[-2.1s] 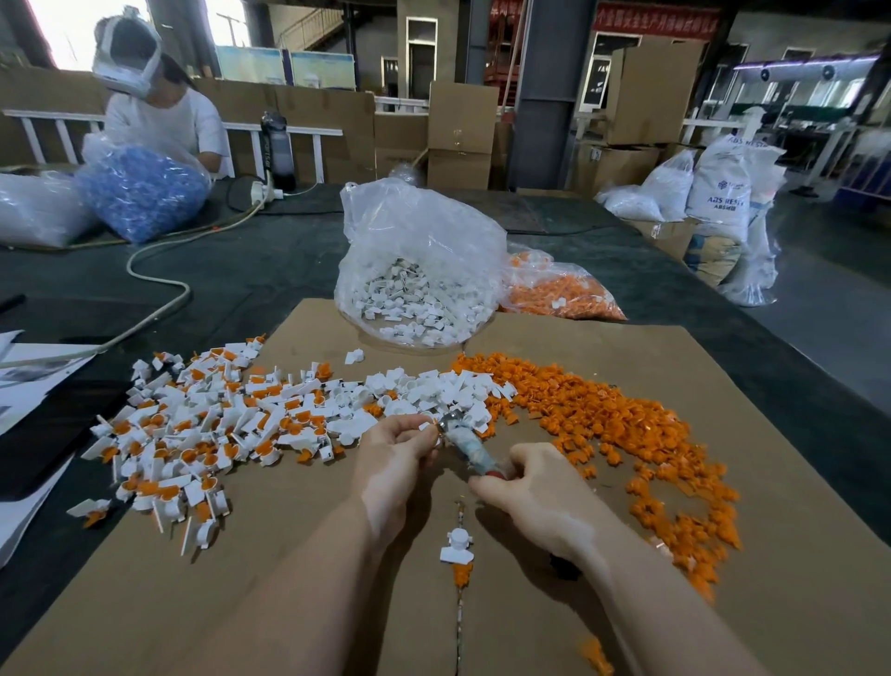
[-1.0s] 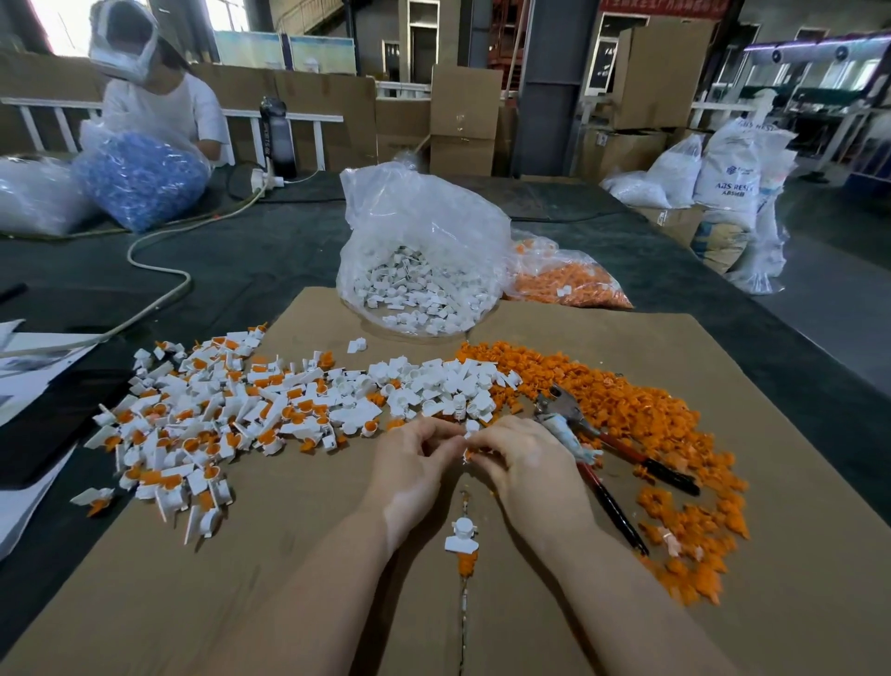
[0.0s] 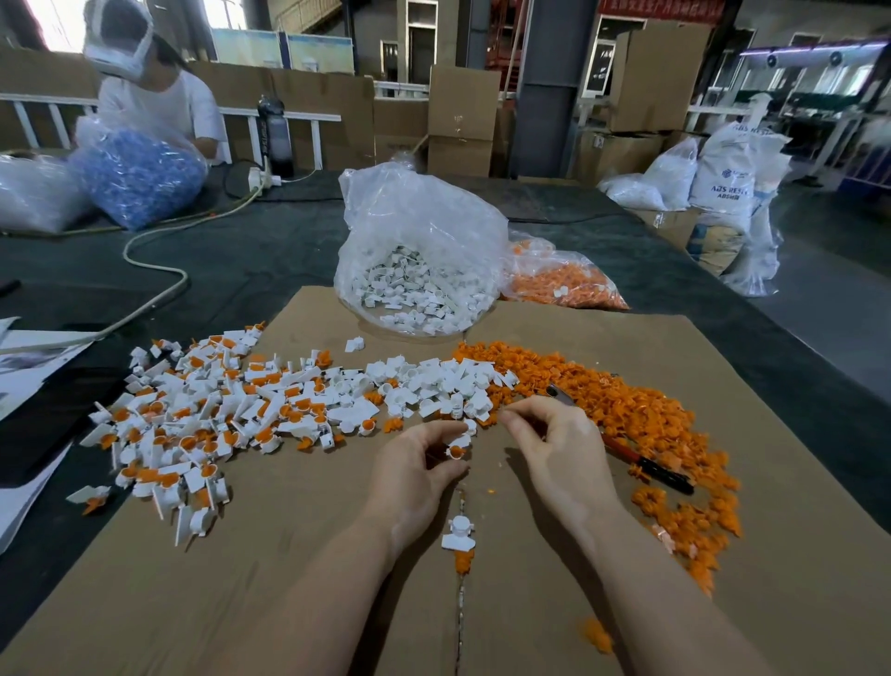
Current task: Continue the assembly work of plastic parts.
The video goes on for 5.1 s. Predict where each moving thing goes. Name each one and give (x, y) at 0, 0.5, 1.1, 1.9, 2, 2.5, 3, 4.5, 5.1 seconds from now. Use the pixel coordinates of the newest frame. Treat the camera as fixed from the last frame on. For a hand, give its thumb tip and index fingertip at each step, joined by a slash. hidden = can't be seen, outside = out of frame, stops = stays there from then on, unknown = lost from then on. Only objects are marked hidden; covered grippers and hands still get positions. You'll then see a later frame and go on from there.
white plastic clip with orange insert: (458, 446) (440, 441) (419, 435) hidden hidden hidden hidden hidden hidden
small orange plastic insert: (597, 636) (597, 636) (603, 620) (452, 437) (432, 428) (432, 428) (474, 447) (485, 448) (480, 438)
left hand: (465, 455)/(469, 415) (469, 439)/(469, 407) (606, 607)/(614, 583) (430, 429)/(420, 406) (400, 426)/(390, 400) (378, 419)/(382, 381) (466, 433)/(467, 426) (465, 441)/(465, 438) (469, 440)/(466, 431)
right hand: (504, 406)/(495, 407) (550, 401)/(538, 407) (538, 394)/(532, 405) (495, 438)/(483, 435) (495, 440)/(483, 434) (495, 445)/(481, 437) (496, 448)/(479, 431) (490, 443)/(488, 445) (483, 437)/(492, 446)

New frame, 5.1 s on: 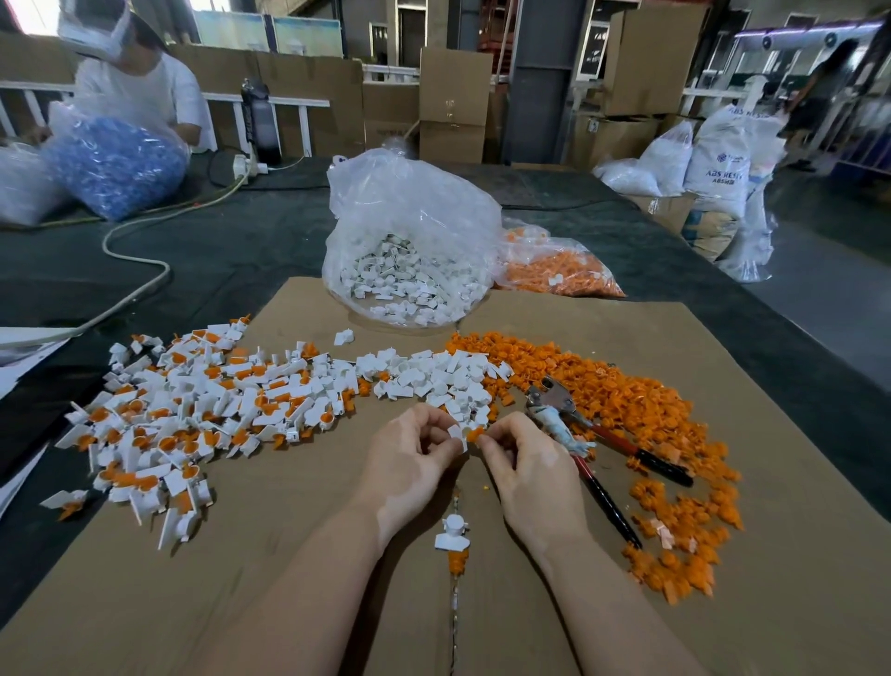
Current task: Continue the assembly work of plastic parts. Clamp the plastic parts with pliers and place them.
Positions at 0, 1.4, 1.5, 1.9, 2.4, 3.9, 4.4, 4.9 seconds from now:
pliers with red and black handles: (578, 436) (578, 436) (578, 436) (578, 436) (578, 436) (519, 413) (490, 442) (484, 442)
small orange plastic insert: (473, 435) (463, 437) (464, 438) (467, 441) (468, 438) (448, 397) (437, 404) (432, 404)
small white plastic clip: (457, 436) (456, 433) (457, 434) (458, 437) (461, 430) (437, 395) (425, 399) (420, 399)
left hand: (462, 435)/(459, 427) (446, 427)/(459, 418) (451, 429)/(460, 419) (451, 432)/(461, 424) (465, 432)/(462, 422) (450, 399)/(445, 390) (434, 405)/(436, 398) (431, 404)/(431, 395)
right hand: (477, 432)/(486, 441) (464, 451)/(462, 410) (466, 448)/(459, 409) (467, 444)/(459, 417) (469, 445)/(462, 414) (504, 410)/(514, 440) (480, 435)/(487, 472) (467, 429)/(492, 460)

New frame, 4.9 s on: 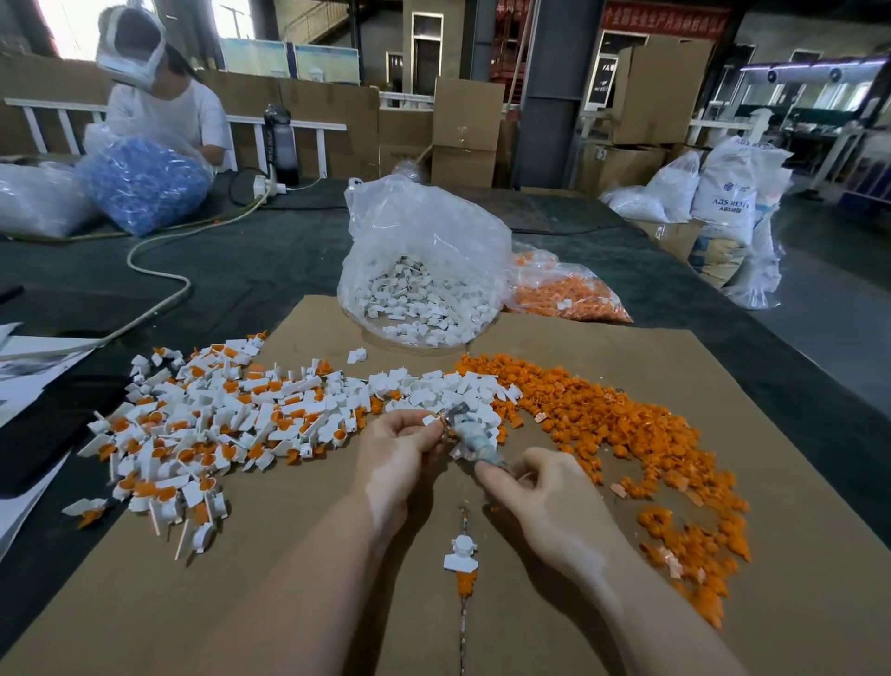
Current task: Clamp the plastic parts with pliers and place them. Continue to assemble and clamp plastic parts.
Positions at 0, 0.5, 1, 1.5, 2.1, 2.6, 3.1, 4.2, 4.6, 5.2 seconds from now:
pliers with red and black handles: (494, 464) (564, 456) stops
small orange plastic insert: (444, 425) (460, 453) hidden hidden hidden hidden hidden hidden hidden hidden
small white plastic clip: (432, 420) (460, 443) (466, 464) hidden hidden hidden hidden hidden hidden hidden
left hand: (442, 424)/(442, 416) (451, 431)/(469, 420) (480, 471)/(483, 439) (361, 428)/(364, 416) (367, 417)/(351, 371) (431, 437)/(447, 422) (442, 429)/(447, 416) (472, 443)/(472, 443) (471, 443)/(468, 436) (402, 413)/(402, 408)
right hand: (477, 451)/(501, 482) (543, 480)/(590, 451) (475, 465)/(474, 465) (482, 457)/(478, 462) (482, 462)/(477, 464) (482, 460)/(479, 467) (485, 464)/(480, 468) (483, 462)/(479, 462) (486, 470)/(482, 472) (443, 455)/(420, 429)

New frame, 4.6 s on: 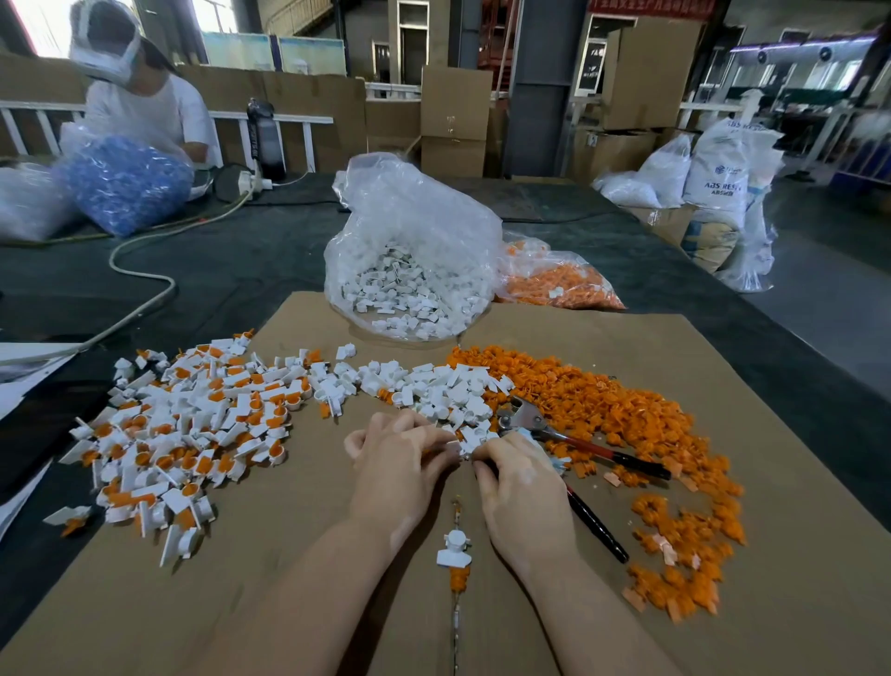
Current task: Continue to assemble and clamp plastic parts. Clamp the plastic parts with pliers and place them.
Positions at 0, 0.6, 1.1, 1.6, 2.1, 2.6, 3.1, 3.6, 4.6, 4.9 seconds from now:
pliers with red and black handles: (557, 447) (557, 447) (557, 447) (557, 447) (557, 447) (557, 447) (557, 447) (557, 447) (553, 446) (517, 435)
small white plastic clip: hidden (396, 417) (408, 425) (444, 442) (451, 447) (457, 452) (451, 448) (451, 451) (444, 431) (444, 414)
small orange plastic insert: hidden hidden (427, 444) (473, 447) (463, 455) (461, 461) (457, 455) (458, 456) (456, 435) (458, 415)
left hand: (462, 436)/(460, 429) (391, 408)/(392, 403) (404, 417)/(407, 412) (449, 440)/(456, 440) (456, 445)/(460, 449) (457, 455)/(457, 464) (444, 445)/(452, 440) (447, 445)/(458, 440) (456, 430)/(450, 422) (459, 419)/(455, 412)
right hand: (478, 462)/(474, 465) (434, 449)/(410, 423) (435, 476)/(437, 453) (473, 457)/(469, 433) (469, 452)/(466, 446) (466, 458)/(467, 460) (463, 457)/(460, 430) (459, 459)/(449, 438) (550, 445)/(571, 434) (510, 430)/(530, 468)

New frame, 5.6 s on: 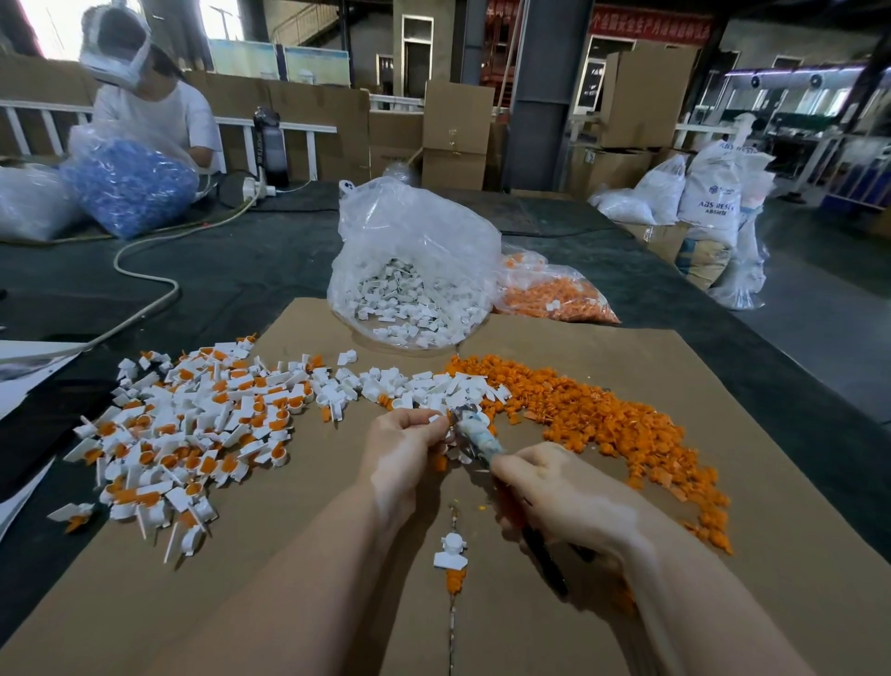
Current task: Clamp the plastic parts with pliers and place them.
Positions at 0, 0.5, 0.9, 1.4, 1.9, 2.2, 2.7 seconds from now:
pliers with red and black handles: (500, 467) (502, 468) (537, 457) (550, 452) stops
small white plastic clip: (439, 418) (441, 427) (442, 435) (463, 455) (460, 462) (460, 469) hidden
small orange plastic insert: (451, 420) (453, 427) (451, 442) (461, 465) (462, 472) hidden hidden
left hand: (446, 425)/(446, 421) (448, 430)/(450, 424) (443, 430)/(448, 419) (451, 440)/(470, 431) (468, 480)/(473, 445) (478, 481)/(475, 453) (476, 467)/(467, 480)
right hand: (487, 452)/(494, 497) (474, 462)/(502, 485) (511, 453)/(545, 443) (477, 472)/(469, 446) (478, 474)/(472, 465) (470, 480)/(472, 481) (481, 466)/(482, 478)

